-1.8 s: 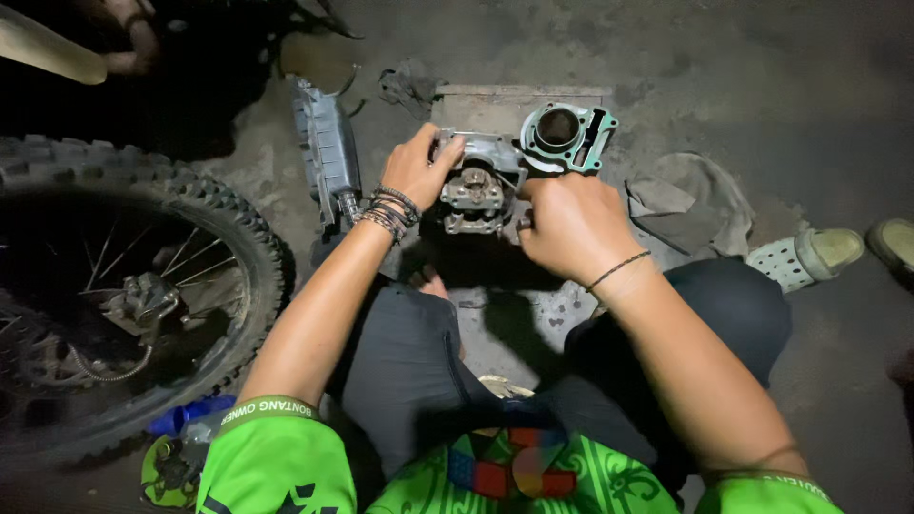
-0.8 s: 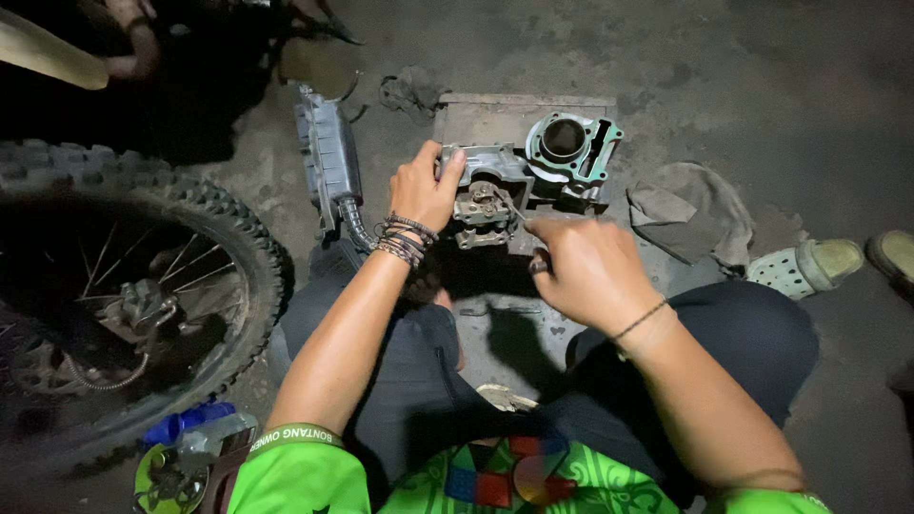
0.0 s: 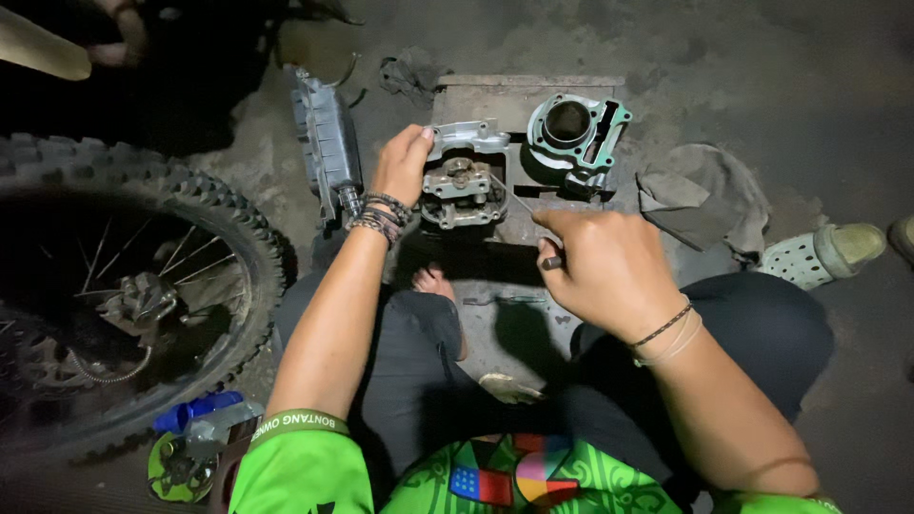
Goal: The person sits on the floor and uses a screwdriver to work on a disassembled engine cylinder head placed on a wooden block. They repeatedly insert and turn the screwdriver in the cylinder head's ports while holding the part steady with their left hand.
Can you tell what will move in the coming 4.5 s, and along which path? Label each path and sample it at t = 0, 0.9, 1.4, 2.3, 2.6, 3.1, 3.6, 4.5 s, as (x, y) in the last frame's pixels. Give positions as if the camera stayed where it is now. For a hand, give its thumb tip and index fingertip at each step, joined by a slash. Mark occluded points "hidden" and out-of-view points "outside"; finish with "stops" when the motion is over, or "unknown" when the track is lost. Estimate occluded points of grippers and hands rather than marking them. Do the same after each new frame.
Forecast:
silver engine cylinder head: (464, 176) (466, 178) (476, 178) (484, 182) stops
thin screwdriver: (530, 210) (530, 195) (538, 198) (532, 183) (532, 183) (533, 188) (532, 183) (531, 180)
left hand: (429, 134)/(432, 145) (437, 135)/(436, 133) (443, 137)/(440, 152) (454, 137)/(444, 148) stops
right hand: (550, 245)/(545, 231) (552, 225)/(540, 206) (557, 233)/(548, 213) (546, 226)/(538, 202) (545, 225)/(535, 203) (554, 225)/(543, 206) (546, 220)/(538, 200) (549, 229)/(539, 197)

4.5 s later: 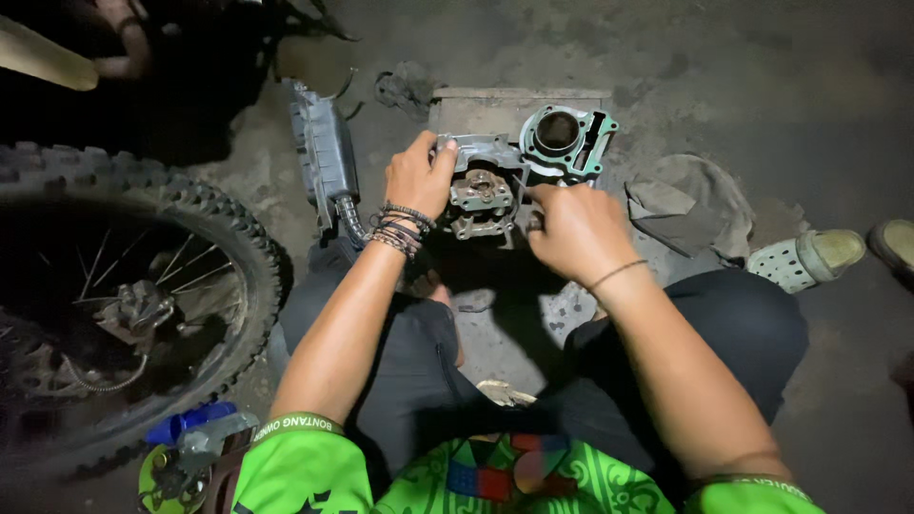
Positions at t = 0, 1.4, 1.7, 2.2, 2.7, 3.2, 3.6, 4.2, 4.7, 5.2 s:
right hand: (541, 233)/(531, 203) (529, 241)/(527, 222) (534, 234)/(529, 211) (536, 236)/(532, 213) (541, 234)/(533, 208) (538, 241)/(529, 208) (538, 235)/(530, 206) (540, 233)/(530, 208) (545, 237)/(537, 215) (541, 233)/(535, 204)

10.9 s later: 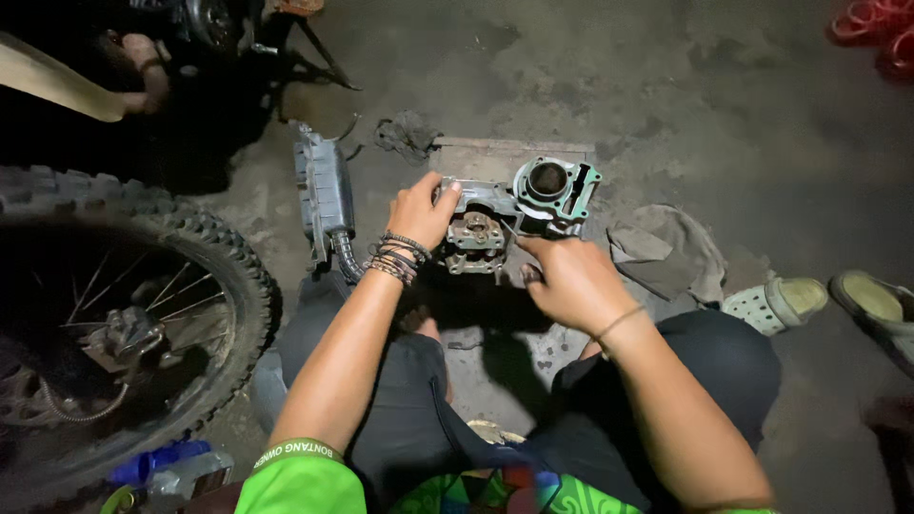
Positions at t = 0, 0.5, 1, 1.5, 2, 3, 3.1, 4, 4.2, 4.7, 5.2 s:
right hand: (526, 275)/(523, 251) (532, 271)/(525, 249) (530, 283)/(522, 256) (545, 284)/(537, 268) (542, 280)/(527, 257) (548, 282)/(536, 263) (552, 280)/(540, 264) (544, 283)/(526, 255) (544, 277)/(526, 249) (542, 285)/(527, 258) (551, 284)/(529, 257)

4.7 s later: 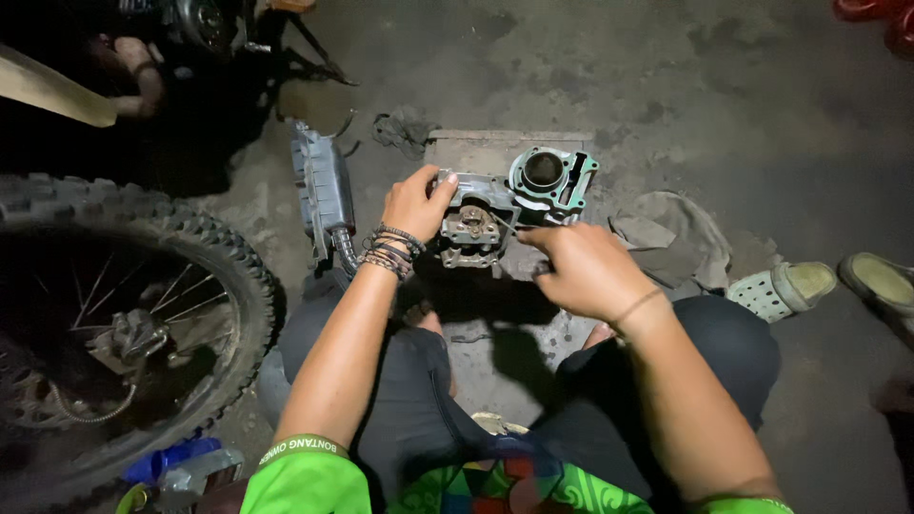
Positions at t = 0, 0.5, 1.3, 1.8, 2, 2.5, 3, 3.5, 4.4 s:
right hand: (538, 274)/(523, 247) (546, 273)/(524, 246) (535, 262)/(514, 233) (543, 272)/(521, 243) (532, 263)/(512, 232) (530, 266)/(509, 236) (537, 272)/(519, 247) (526, 271)/(511, 238) (530, 263)/(519, 240)

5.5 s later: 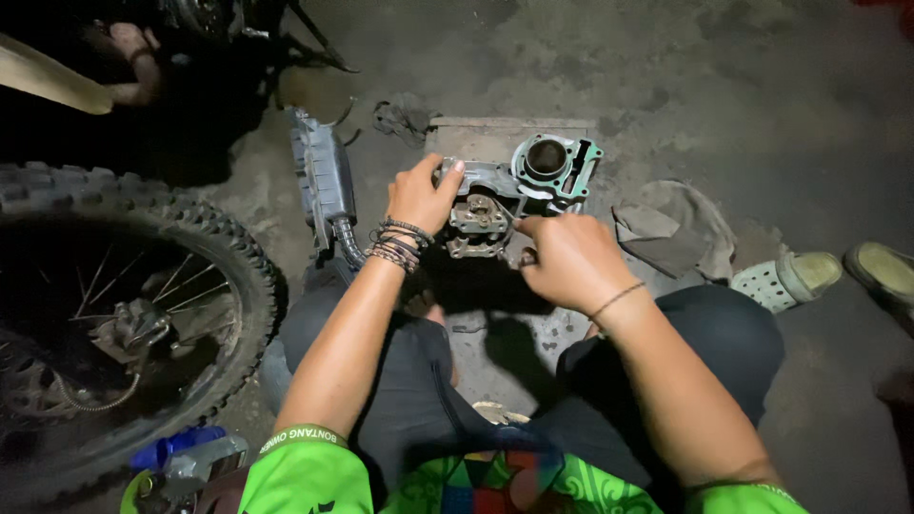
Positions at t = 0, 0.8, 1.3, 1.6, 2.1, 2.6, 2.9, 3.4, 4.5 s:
right hand: (526, 257)/(524, 236) (540, 254)/(532, 236) (524, 248)/(522, 227) (532, 248)/(526, 222) (538, 257)/(531, 232) (519, 244)/(516, 218) (527, 250)/(522, 220) (523, 249)/(522, 225) (527, 254)/(523, 235)

